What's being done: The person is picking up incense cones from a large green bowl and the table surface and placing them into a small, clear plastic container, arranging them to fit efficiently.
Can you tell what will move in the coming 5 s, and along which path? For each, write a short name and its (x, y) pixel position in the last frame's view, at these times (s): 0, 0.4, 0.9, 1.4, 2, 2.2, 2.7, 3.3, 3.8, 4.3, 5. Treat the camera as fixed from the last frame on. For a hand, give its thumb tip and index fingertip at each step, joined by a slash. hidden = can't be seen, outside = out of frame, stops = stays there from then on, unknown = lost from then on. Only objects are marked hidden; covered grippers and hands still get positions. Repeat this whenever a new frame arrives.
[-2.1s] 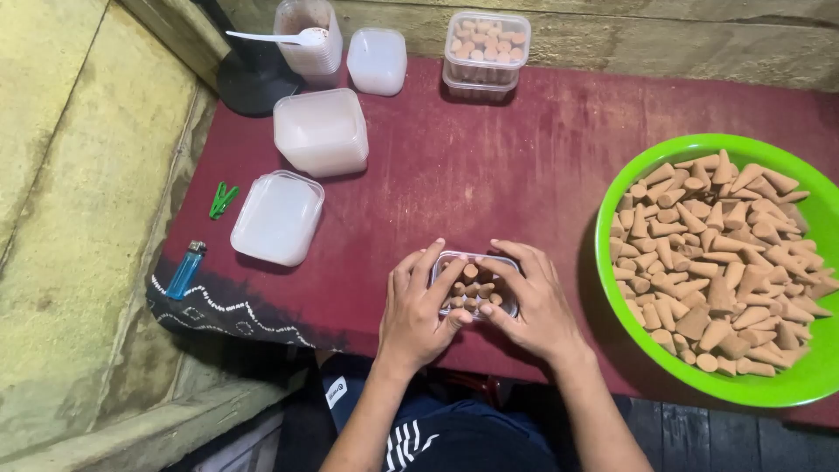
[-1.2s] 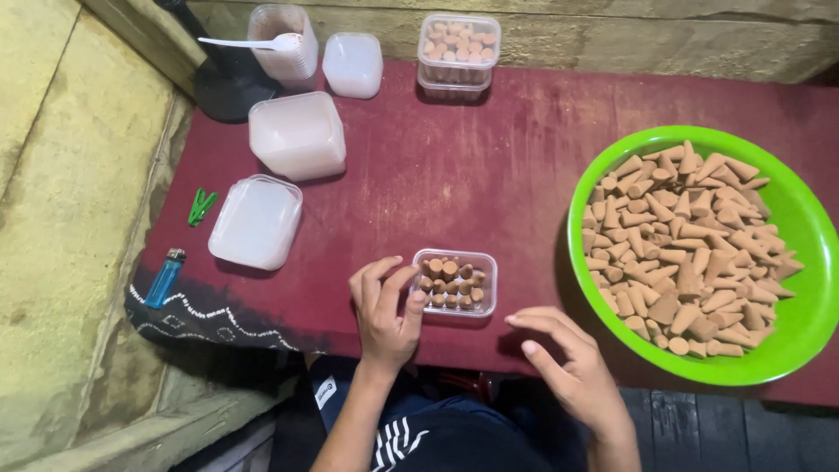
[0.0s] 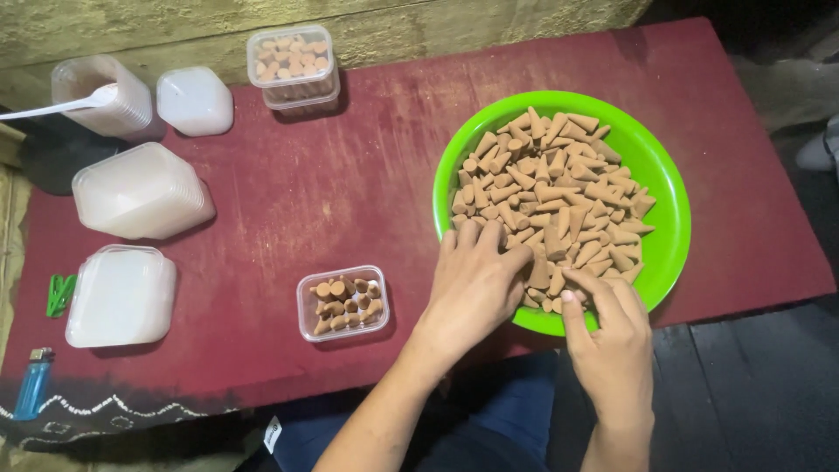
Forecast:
tan incense cone: hidden hidden hidden (508, 304) (385, 332) (353, 332) (341, 306) (338, 305) (302, 295) (317, 292) (314, 304)
left hand: (521, 271)/(519, 259) (518, 238)/(516, 244) (531, 239)/(516, 238) (491, 301)/(508, 293) (354, 345)/(369, 349) (342, 335)/(342, 327) (297, 316)/(303, 304) (305, 311)/(306, 299) (289, 306)/(288, 298) (306, 307)/(310, 298) (299, 315)/(305, 304)
right hand: (572, 296)/(567, 272) (578, 274)/(579, 245) (569, 272)/(568, 251) (517, 316)/(523, 285) (401, 332)/(403, 323) (368, 337)/(364, 331) (354, 308)/(350, 294) (346, 304)/(334, 286) (345, 303)/(336, 286) (345, 327)/(334, 296) (351, 323)/(344, 286)

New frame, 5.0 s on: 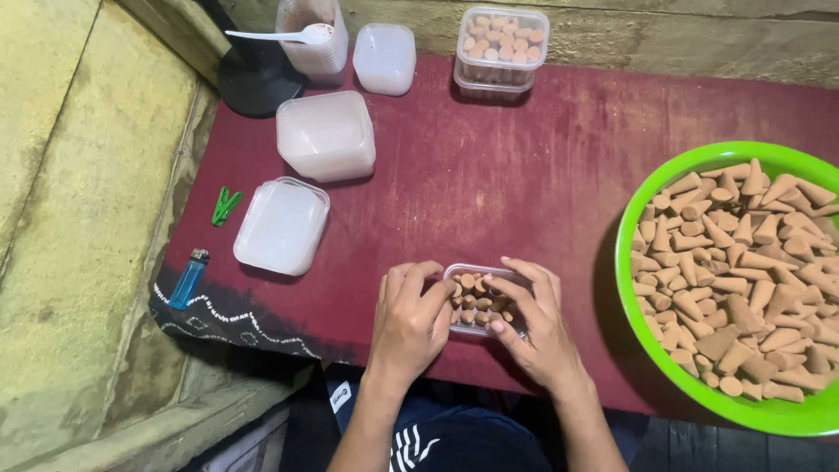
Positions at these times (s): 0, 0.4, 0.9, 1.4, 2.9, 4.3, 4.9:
tan incense cone: hidden hidden hidden hidden hidden (627, 360) (569, 358)
left hand: (441, 295)/(450, 286) (470, 323)/(455, 270) (452, 316)/(443, 263) (637, 334)/(630, 328) (737, 323)/(718, 314) (567, 346)/(556, 360) (567, 363)/(561, 346)
right hand: (493, 321)/(488, 280) (475, 350)/(507, 263) (526, 341)/(544, 275) (765, 397)/(748, 365) (765, 356)/(757, 344) (698, 356)/(615, 355) (589, 366)/(559, 347)

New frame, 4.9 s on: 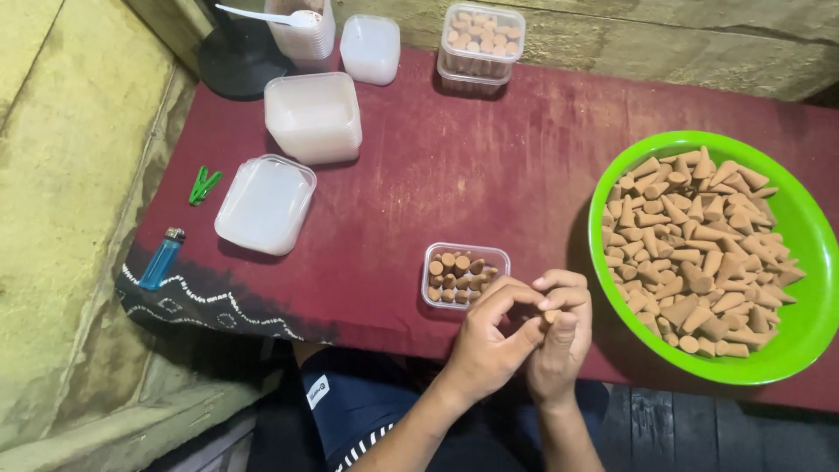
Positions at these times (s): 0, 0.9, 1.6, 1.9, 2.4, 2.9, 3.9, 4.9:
tan incense cone: (552, 316) (523, 325) (530, 337) (512, 330) (516, 361) (526, 341) (501, 317) (512, 318)
left hand: (550, 319)/(544, 308) (529, 336)/(504, 338) (522, 340)/(522, 324) (509, 322)/(493, 312) (501, 331)/(501, 335) (503, 324)/(499, 329) (470, 306)/(470, 317) (502, 318)/(497, 326)
right hand: (571, 318)/(542, 309) (535, 335)/(541, 337) (531, 349)/(549, 332) (492, 336)/(505, 320) (508, 378)/(503, 339) (521, 343)/(518, 323) (494, 325)/(492, 302) (516, 334)/(531, 302)

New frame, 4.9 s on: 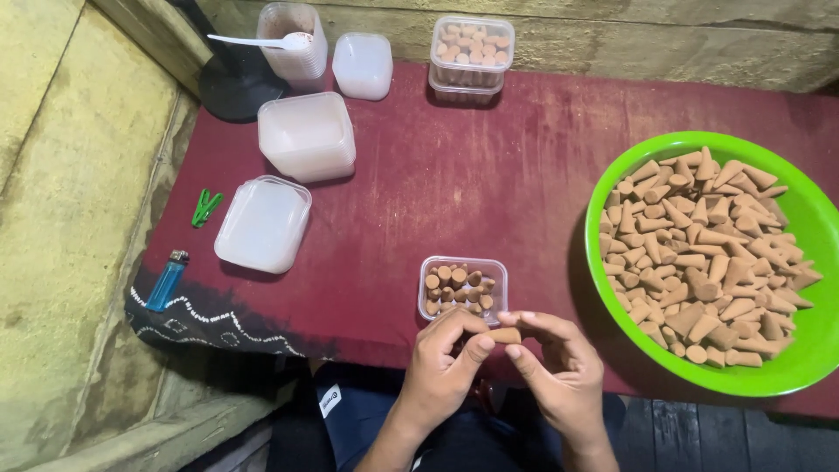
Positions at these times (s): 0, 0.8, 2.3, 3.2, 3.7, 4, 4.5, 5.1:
tan incense cone: (503, 336) (480, 287) (458, 275) (461, 275) (474, 279) stops
left hand: (490, 338)/(488, 343) (427, 297)/(427, 284) (424, 292)/(428, 280) (426, 292)/(428, 281) (429, 296)/(427, 279) (454, 313)/(439, 268) (452, 309)/(443, 265) (685, 298)/(677, 297)
right hand: (509, 351)/(522, 318) (499, 293)/(490, 273) (468, 291)/(467, 273) (475, 293)/(470, 277) (486, 317)/(484, 277) (474, 333)/(496, 269) (543, 351)/(548, 327) (746, 294)/(751, 255)

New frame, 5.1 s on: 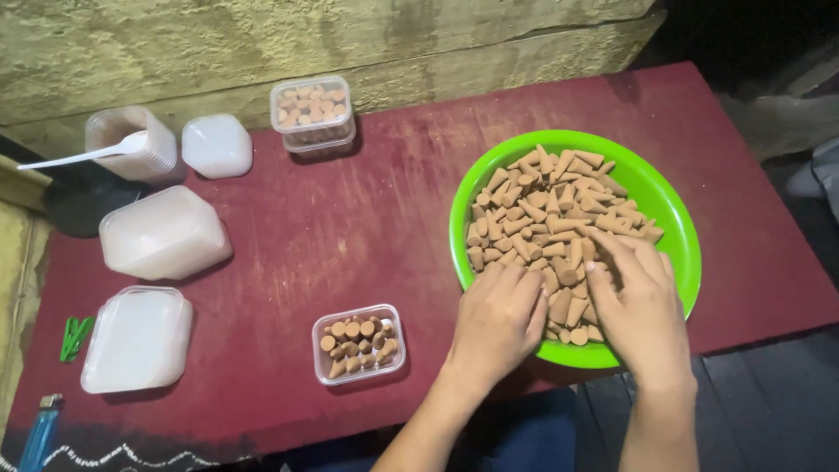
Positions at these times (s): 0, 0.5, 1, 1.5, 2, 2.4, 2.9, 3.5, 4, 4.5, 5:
tan incense cone: hidden (592, 265) (522, 335) (474, 369) (420, 371) (415, 375) (413, 357) hidden hidden hidden hidden
left hand: (540, 291)/(535, 291) (544, 296)/(541, 287) (511, 335)/(513, 320) (470, 377)/(468, 357) (419, 370)/(415, 362) (398, 373)/(400, 372) (332, 360)/(343, 358) (319, 357)/(319, 326) (312, 357)/(321, 325) stops
right hand: (595, 268)/(590, 232) (589, 285)/(598, 252) (517, 350)/(533, 303) (490, 373)/(490, 369) (444, 388)/(433, 380) (435, 379)/(436, 363) (436, 367)/(403, 343) (401, 331)/(390, 313) (389, 329)/(376, 313) stops

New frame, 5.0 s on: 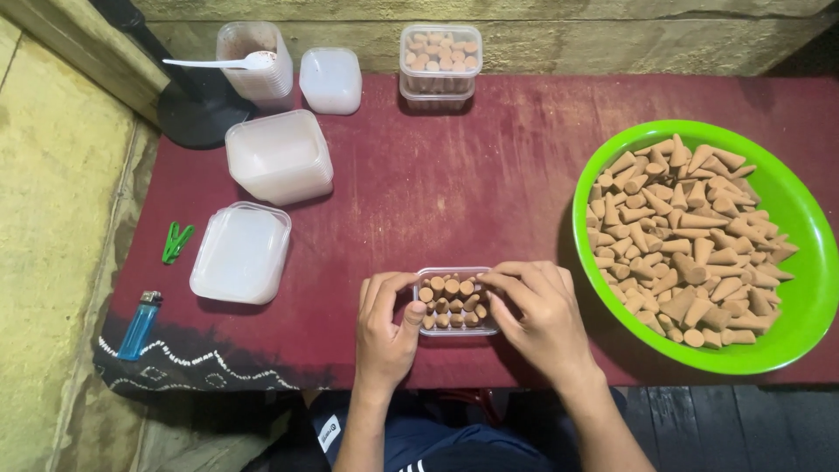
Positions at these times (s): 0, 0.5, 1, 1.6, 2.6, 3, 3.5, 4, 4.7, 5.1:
right hand: (492, 294)/(485, 277) (485, 297)/(481, 280) (487, 294)/(483, 278) (494, 290)/(492, 275) (484, 290)/(491, 278) (490, 289)/(495, 278) (473, 343)/(488, 272) (477, 327)/(476, 281) (479, 328)/(482, 278) (473, 340)/(493, 278)

